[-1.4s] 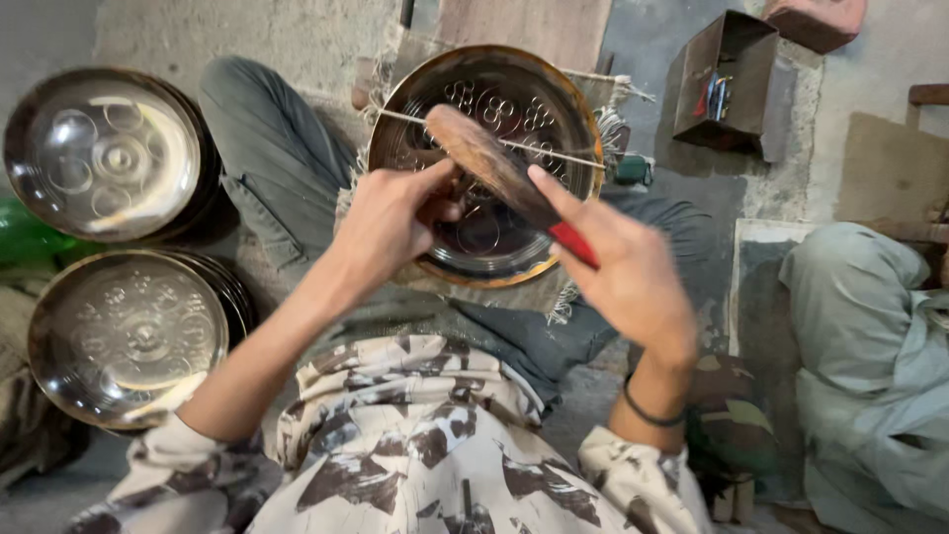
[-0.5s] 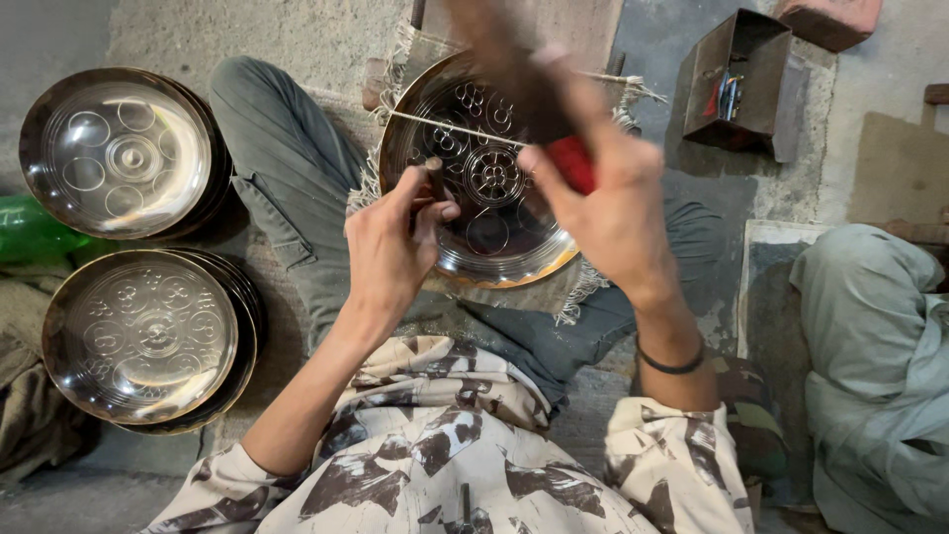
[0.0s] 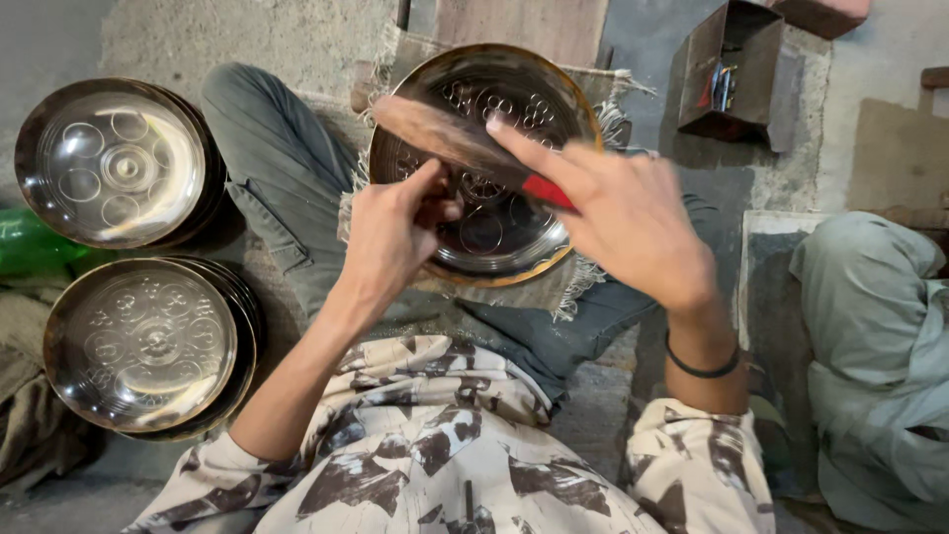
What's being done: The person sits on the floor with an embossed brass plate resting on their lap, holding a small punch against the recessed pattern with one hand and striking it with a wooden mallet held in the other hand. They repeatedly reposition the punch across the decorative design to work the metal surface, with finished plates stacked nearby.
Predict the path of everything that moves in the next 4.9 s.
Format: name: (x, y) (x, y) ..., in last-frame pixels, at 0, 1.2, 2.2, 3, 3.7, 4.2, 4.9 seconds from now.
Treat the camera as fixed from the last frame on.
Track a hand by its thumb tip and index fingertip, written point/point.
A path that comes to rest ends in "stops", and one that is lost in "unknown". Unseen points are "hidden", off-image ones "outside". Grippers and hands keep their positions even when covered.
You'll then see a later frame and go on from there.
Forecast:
wooden mallet with red tape: (474, 151) (490, 108) (544, 158) (567, 261) (556, 244) (654, 220) (625, 149)
small metal punch: (440, 184) (420, 197) (492, 209) (508, 242) (511, 251) (507, 228) (450, 184)
left hand: (431, 209)/(450, 169) (439, 219)/(421, 186) (454, 234)/(494, 195) (457, 246)/(513, 237) (463, 252)/(498, 246) (465, 242)/(497, 221) (446, 216)/(448, 176)
right hand: (555, 197)/(496, 122) (526, 163)/(541, 72) (574, 236)/(616, 149) (549, 313)/(596, 267) (541, 298)/(581, 248) (593, 285)/(665, 239) (565, 244)/(628, 172)

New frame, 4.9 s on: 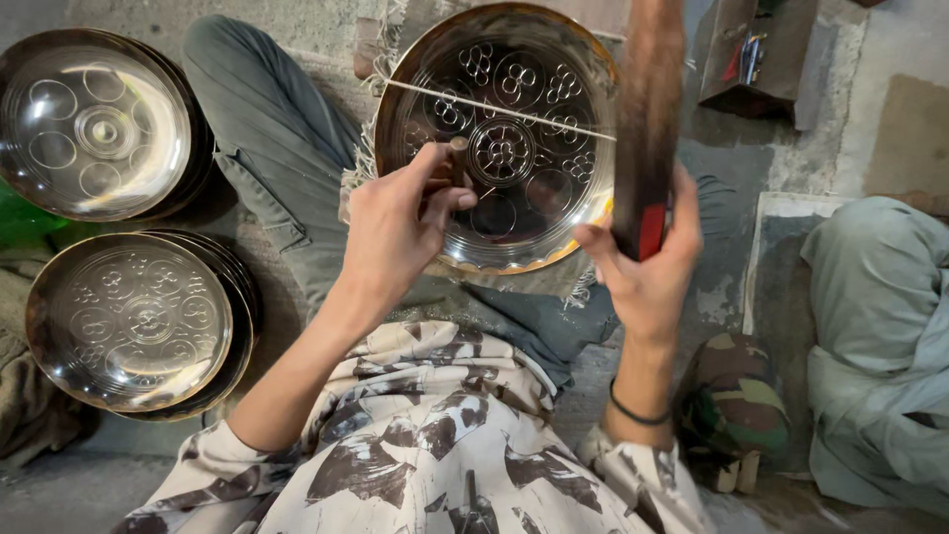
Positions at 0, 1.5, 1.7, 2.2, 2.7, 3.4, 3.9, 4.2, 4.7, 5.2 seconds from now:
wooden mallet with red tape: (648, 126) (571, 210) (629, 226) (649, 249) (586, 236) (621, 245) (709, 269) (578, 234) (617, 194) (496, 133)
small metal punch: (457, 159) (524, 212) (528, 217) (534, 233) (525, 214) (529, 198) (532, 227) (529, 226) (516, 186) (462, 165)
left hand: (451, 193)/(456, 150) (472, 224)/(506, 208) (479, 221)/(524, 206) (502, 246)/(526, 224) (476, 225)/(538, 193) (469, 214)/(534, 194) (488, 222)/(547, 215) (491, 214)/(551, 213) (448, 211)/(520, 168) (439, 198)/(464, 158)
right hand: (578, 227)/(649, 150) (564, 274)/(605, 210) (578, 294)/(648, 251) (587, 292)/(649, 260) (581, 293)/(621, 235) (567, 304)/(631, 268) (604, 302)/(717, 298) (555, 292)/(604, 239) (603, 256)/(632, 202) (572, 183)/(532, 108)

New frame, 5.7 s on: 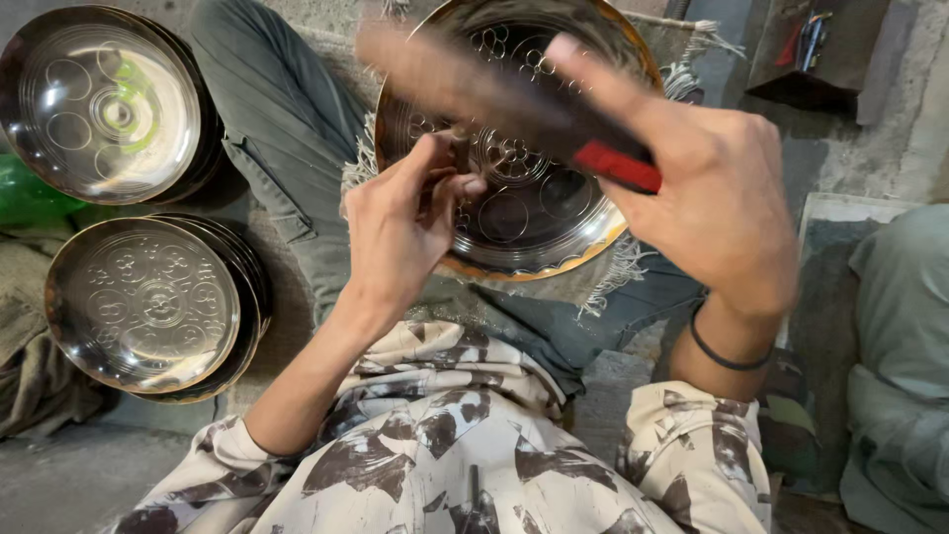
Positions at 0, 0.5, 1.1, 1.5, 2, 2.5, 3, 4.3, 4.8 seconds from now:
wooden mallet with red tape: (512, 107) (560, 59) (491, 100) (509, 130) (601, 126) (780, 170) (829, 215) stops
small metal punch: (452, 151) (454, 144) (461, 152) (487, 161) (527, 172) (502, 104) (477, 104) (488, 107) (488, 106)
left hand: (453, 176)/(458, 138) (463, 171)/(453, 144) (455, 177)/(462, 143) (475, 181)/(486, 163) (459, 214)/(518, 171) (494, 131)/(506, 103) (480, 122)/(482, 99) (487, 126)/(489, 103) (492, 127)/(496, 98)
right hand: (576, 161)/(557, 41) (622, 122)/(629, 29) (574, 151)/(518, 55) (594, 199)/(559, 98) (597, 194)/(672, 107) (645, 187)/(806, 166) (688, 193)/(805, 203) stops

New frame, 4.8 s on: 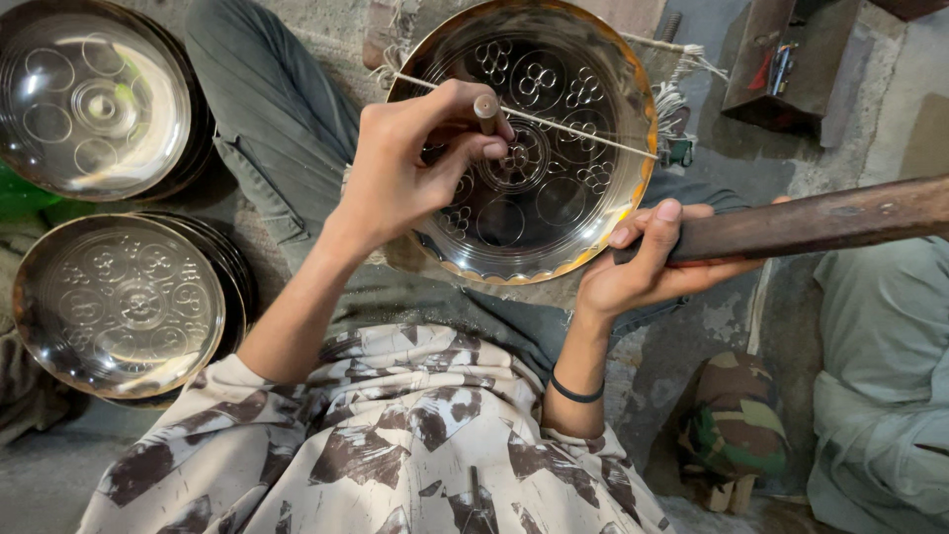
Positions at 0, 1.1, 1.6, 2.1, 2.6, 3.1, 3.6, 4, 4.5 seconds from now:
wooden mallet with red tape: (801, 225) (648, 227) (616, 237) (576, 178) (534, 110) (489, 83) (592, 18) (541, 26) (542, 45)
small metal punch: (485, 114) (547, 213) (544, 219) (530, 179) (501, 142) (475, 136) (474, 131) (473, 135) (460, 128)
left hand: (488, 135)/(494, 107) (516, 213)/(561, 206) (508, 211)/(553, 210) (476, 195)/(532, 166) (476, 177)/(502, 134) (470, 168)/(482, 131) (468, 168)/(472, 128) (447, 174)/(466, 149) (467, 158)/(466, 120)
right hand: (673, 205)/(781, 215) (583, 284)/(668, 248) (564, 280)/(628, 253) (589, 254)/(621, 183) (581, 186)/(568, 95) (561, 130)/(504, 33) (584, 90)/outside (572, 129)/(557, 15) (564, 160)/(609, 21)

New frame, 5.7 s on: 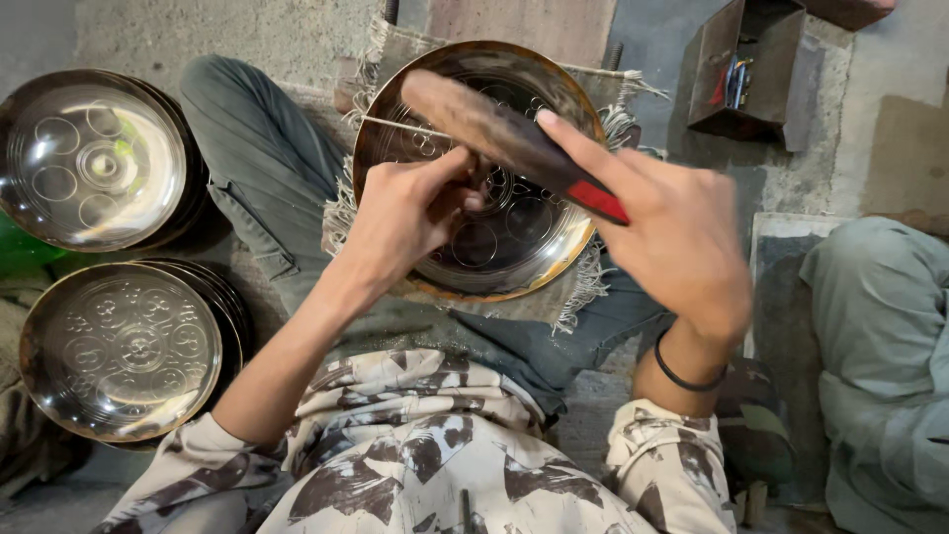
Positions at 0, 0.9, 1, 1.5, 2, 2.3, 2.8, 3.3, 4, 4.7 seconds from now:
wooden mallet with red tape: (512, 145) (644, 130) (534, 155) (654, 156) (647, 231) (658, 243) (567, 251) (608, 132) (489, 110) (510, 151)
small metal punch: (479, 171) (506, 190) (508, 194) (501, 201) (520, 215) (528, 257) (529, 259) (513, 220) (455, 198) (495, 204)
left hand: (468, 198)/(473, 175) (479, 216)/(497, 186) (465, 220)/(496, 188) (460, 221)/(483, 200) (489, 241)/(513, 217) (499, 261)/(541, 244) (490, 257)/(548, 247) (488, 239)/(514, 214) (457, 221)/(456, 188) (453, 246)/(490, 205)
right hand: (581, 212)/(554, 129) (594, 194)/(687, 125) (551, 219)/(571, 143) (597, 230)/(690, 196) (583, 289)/(622, 270) (585, 297)/(623, 284) (561, 301)/(601, 251) (586, 227)/(619, 150) (545, 185)/(547, 93) (570, 224)/(553, 143)

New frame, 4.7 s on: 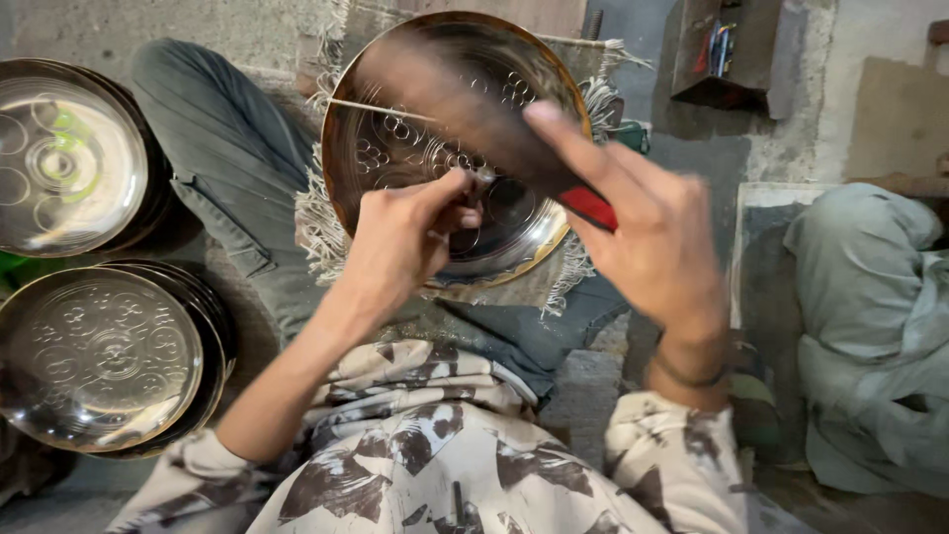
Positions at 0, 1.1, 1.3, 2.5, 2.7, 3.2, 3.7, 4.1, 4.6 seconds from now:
wooden mallet with red tape: (489, 131) (667, 296) (662, 290) (556, 217) (544, 189) (493, 153) (455, 139) (454, 162) (592, 107)
small metal punch: (477, 187) (525, 238) (521, 234) (512, 222) (500, 206) (469, 191) (425, 187) (414, 202) (461, 177)
left hand: (437, 232)/(473, 188) (471, 236)/(526, 239) (483, 240)/(524, 232) (465, 231)/(523, 207) (451, 227)/(508, 191) (440, 224)/(474, 177) (428, 222)/(433, 189) (432, 210)/(423, 194) (452, 210)/(463, 177)
right hand: (556, 204)/(534, 120) (570, 295)/(596, 275) (560, 296)/(579, 279) (556, 269)/(587, 208) (568, 246)/(579, 180) (567, 214)/(521, 131) (543, 170)/(483, 81) (557, 179)/(468, 113) (556, 199)/(626, 109)

